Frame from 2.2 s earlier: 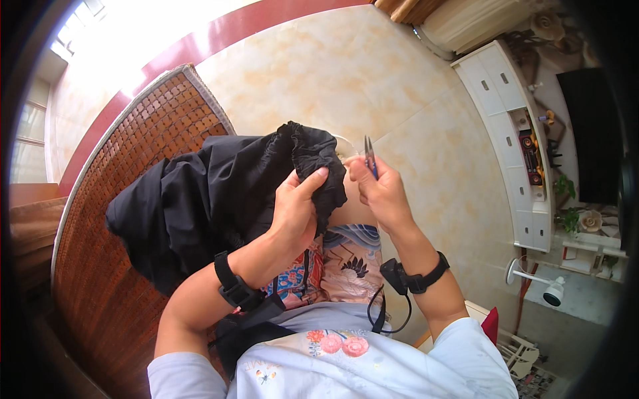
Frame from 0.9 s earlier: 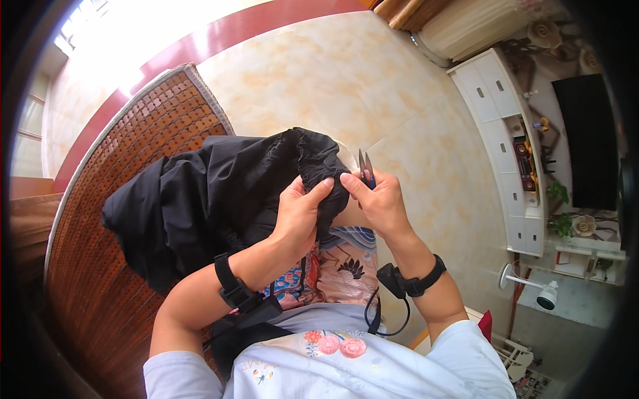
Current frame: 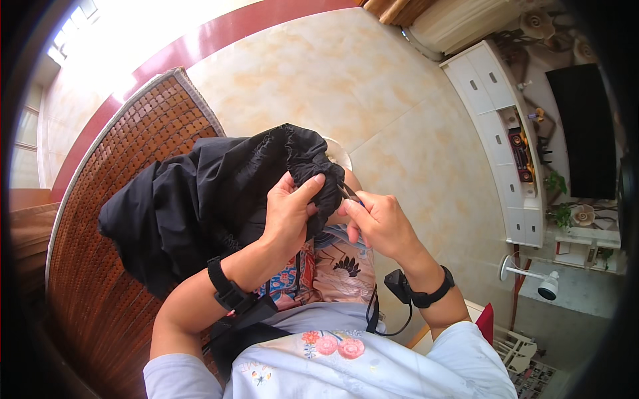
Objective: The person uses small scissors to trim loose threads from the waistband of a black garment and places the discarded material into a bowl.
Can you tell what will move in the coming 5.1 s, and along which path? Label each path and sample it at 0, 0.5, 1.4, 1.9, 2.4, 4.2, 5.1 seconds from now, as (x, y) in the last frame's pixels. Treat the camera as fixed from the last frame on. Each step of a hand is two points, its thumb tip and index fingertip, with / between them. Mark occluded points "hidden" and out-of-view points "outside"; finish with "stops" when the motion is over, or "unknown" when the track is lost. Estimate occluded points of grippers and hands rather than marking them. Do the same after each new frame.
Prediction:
small blue-handled thread scissors: (352, 197) (353, 188) (372, 162) (367, 183) (352, 195) (351, 196) (347, 168)
right hand: (349, 199)/(344, 212) (346, 190)/(346, 198) (348, 165)/(351, 174) (361, 186)/(347, 197) (346, 200)/(341, 217) (346, 199)/(340, 215) (344, 168)/(346, 181)

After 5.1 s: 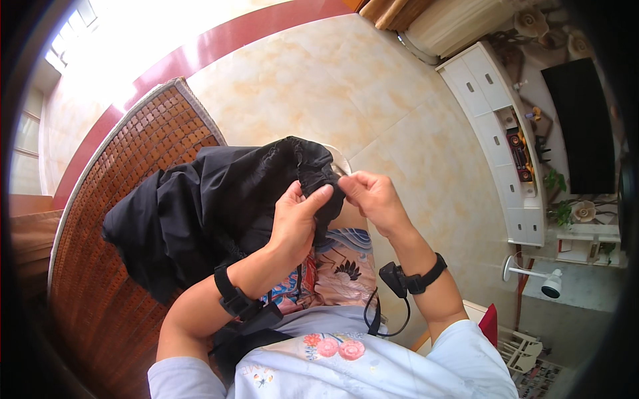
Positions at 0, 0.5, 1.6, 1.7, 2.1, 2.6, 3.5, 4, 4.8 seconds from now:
small blue-handled thread scissors: (344, 174) (349, 172) (350, 208) (350, 208) (344, 197) (358, 174) (360, 164) (345, 203) (346, 191)
left hand: (326, 185)/(326, 178) (324, 188)/(324, 178) (319, 171)/(321, 171) (319, 171)/(322, 171) (321, 173)/(323, 172) (325, 181)/(329, 177) (320, 178)/(324, 175) (320, 175)/(319, 171) (325, 174)/(325, 170)
right hand: (342, 173)/(344, 186) (328, 180)/(334, 186) (339, 202)/(330, 226) (339, 202)/(330, 227) (337, 201)/(334, 218) (340, 172)/(348, 183) (343, 169)/(339, 181) (340, 210)/(339, 222) (337, 200)/(342, 206)

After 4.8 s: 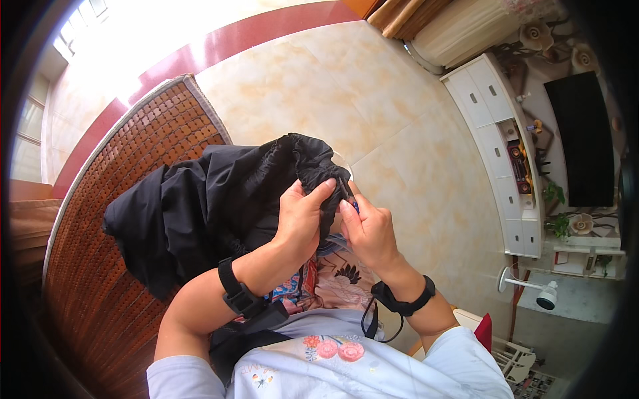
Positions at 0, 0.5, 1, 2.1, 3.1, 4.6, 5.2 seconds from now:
small blue-handled thread scissors: (350, 196) (395, 186) (360, 170) (351, 195) (388, 170) (358, 192) (370, 177)
left hand: (332, 178)/(331, 174) (336, 184)/(335, 178) (322, 179)/(327, 174) (329, 179)/(331, 175) (334, 190)/(336, 184) (325, 179)/(331, 178) (340, 190)/(336, 177)
right hand: (342, 203)/(346, 210) (380, 187)/(382, 187) (343, 168)/(349, 180) (346, 199)/(347, 204) (370, 177)/(362, 189) (349, 199)/(342, 210) (349, 177)/(356, 185)

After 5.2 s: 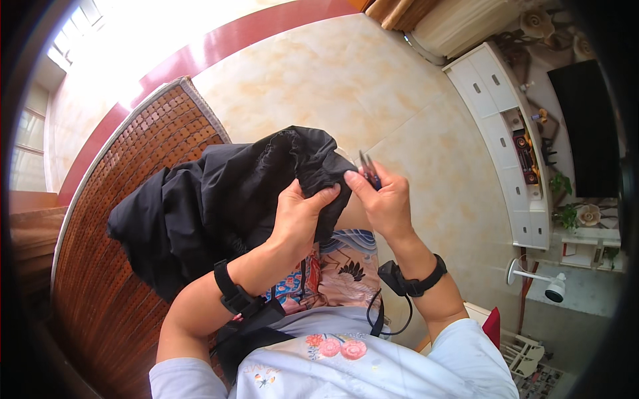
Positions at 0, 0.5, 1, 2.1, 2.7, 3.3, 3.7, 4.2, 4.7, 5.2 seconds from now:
small blue-handled thread scissors: (370, 173) (369, 184) (353, 196) (392, 169) (354, 160) (366, 177) (359, 159) (354, 198) (348, 195) (347, 192)
left hand: (339, 187)/(335, 173) (326, 172)/(331, 169) (328, 173)/(332, 170) (341, 187)/(340, 180) (313, 173)/(321, 170) (317, 169)/(321, 166) (318, 173)/(322, 171) (322, 172)/(326, 173) stops
right hand: (349, 173)/(356, 181) (363, 189)/(351, 199) (348, 202)/(341, 213) (375, 167)/(374, 174) (333, 162)/(342, 175) (355, 176)/(349, 181) (337, 166)/(340, 170) (351, 203)/(345, 215) (344, 199)/(339, 214) (344, 198)/(340, 212)

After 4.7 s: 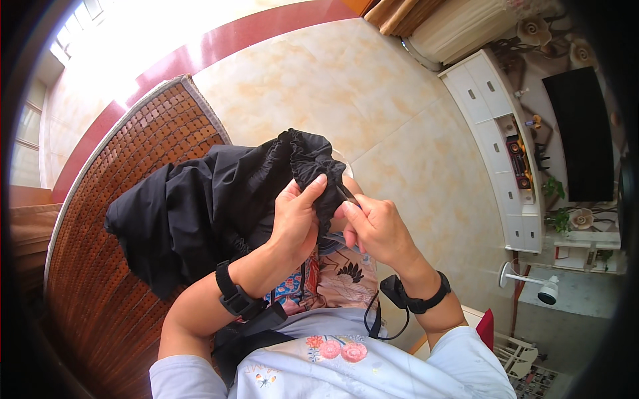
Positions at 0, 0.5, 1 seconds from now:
small blue-handled thread scissors: (350, 198) (349, 194) (388, 161)
left hand: (323, 173)/(329, 178) (326, 174)/(332, 176) (335, 188)/(338, 180)
right hand: (346, 201)/(341, 216) (346, 200)/(341, 214) (372, 165)/(371, 171)

